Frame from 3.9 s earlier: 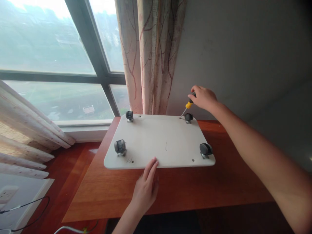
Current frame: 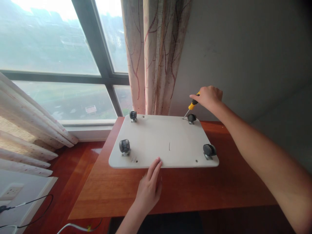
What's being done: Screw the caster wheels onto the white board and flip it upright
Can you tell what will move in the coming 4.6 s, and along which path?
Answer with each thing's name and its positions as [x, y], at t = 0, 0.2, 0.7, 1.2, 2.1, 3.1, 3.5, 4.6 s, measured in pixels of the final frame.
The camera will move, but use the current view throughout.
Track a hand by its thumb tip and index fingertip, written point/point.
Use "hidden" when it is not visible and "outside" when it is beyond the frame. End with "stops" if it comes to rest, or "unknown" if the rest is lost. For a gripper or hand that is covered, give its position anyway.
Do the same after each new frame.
yellow and black screwdriver: [193, 104] [192, 104] [193, 101] [170, 167] [128, 179] [123, 180] [124, 181] [126, 179]
metal screw: hidden hidden hidden hidden [144, 183] [145, 182] [145, 183] [137, 162]
left hand: [157, 179]/[162, 162] [157, 178]/[162, 162] [159, 180]/[163, 164] [160, 191]/[157, 172] [133, 182]/[130, 169] [127, 184]/[126, 171] [127, 185]/[126, 171] [130, 183]/[129, 170]
right hand: [188, 96]/[196, 94] [187, 95]/[197, 93] [191, 95]/[196, 94] [159, 178]/[160, 159] [146, 193]/[143, 187] [148, 188]/[145, 189] [149, 186]/[146, 190] [142, 163]/[140, 164]

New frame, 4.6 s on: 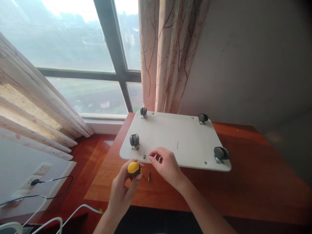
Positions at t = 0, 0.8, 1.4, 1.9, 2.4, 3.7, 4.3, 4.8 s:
yellow and black screwdriver: [135, 170] [115, 162] [126, 149] [132, 148] [136, 136] [142, 130] [139, 133] [142, 132]
left hand: [138, 174]/[138, 162] [125, 163]/[115, 151] [137, 154]/[126, 138] [141, 153]/[131, 138] [141, 140]/[134, 126] [135, 128]/[139, 117] [124, 126]/[136, 116] [131, 128]/[139, 120]
right hand: [150, 157]/[148, 158] [152, 172]/[149, 169] [174, 178]/[170, 180] [174, 178]/[170, 181] [174, 178]/[170, 180] [184, 176]/[187, 161] stops

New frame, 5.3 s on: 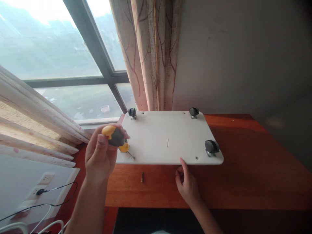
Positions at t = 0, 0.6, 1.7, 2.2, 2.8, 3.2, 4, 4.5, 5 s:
yellow and black screwdriver: [117, 138] [115, 139] [116, 139] [114, 138] [111, 137] [109, 137] [115, 140] [109, 139] [111, 141]
left hand: [100, 136]/[116, 129] [101, 138]/[117, 128] [97, 137]/[116, 128] [93, 136]/[113, 128] [98, 134]/[109, 129] [92, 134]/[102, 126] [110, 139]/[113, 130] [99, 136]/[103, 128] [97, 138]/[104, 130]

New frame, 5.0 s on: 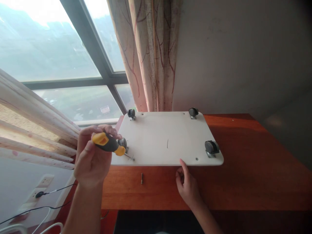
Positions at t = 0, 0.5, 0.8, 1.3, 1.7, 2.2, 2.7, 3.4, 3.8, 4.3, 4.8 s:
yellow and black screwdriver: [109, 144] [111, 146] [114, 144] [114, 144] [115, 142] [116, 141] [122, 141] [118, 139] [118, 141] [108, 147] [106, 141]
left hand: [94, 141]/[101, 133] [107, 147]/[101, 138] [105, 143]/[107, 133] [102, 144]/[109, 135] [110, 145]/[106, 132] [114, 145]/[107, 131] [118, 145]/[114, 128] [123, 140]/[111, 126] [115, 143]/[110, 128] [100, 150]/[98, 138] [110, 140]/[98, 126]

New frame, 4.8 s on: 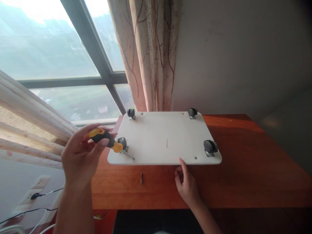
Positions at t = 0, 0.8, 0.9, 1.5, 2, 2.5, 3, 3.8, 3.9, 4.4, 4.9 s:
yellow and black screwdriver: [107, 140] [114, 141] [103, 139] [102, 142] [101, 142] [103, 141] [105, 131] [128, 95] [129, 94] [132, 93] [132, 92]
metal screw: [141, 178] [141, 178] [141, 178] [132, 182] [142, 113] stops
left hand: [111, 139]/[100, 125] [117, 145]/[107, 128] [109, 140]/[94, 124] [110, 143]/[96, 127] [111, 144]/[99, 128] [113, 146]/[101, 129] [112, 132]/[103, 116] [132, 92]/[126, 85] [132, 92]/[126, 85] [135, 90]/[132, 83] [135, 91]/[130, 83]
right hand: [178, 174]/[179, 159] [159, 184]/[152, 174] [147, 189]/[142, 177] [135, 182]/[133, 184] [138, 109]/[141, 108] [138, 110]/[141, 109] [156, 126]/[153, 124] [181, 170]/[182, 158] stops

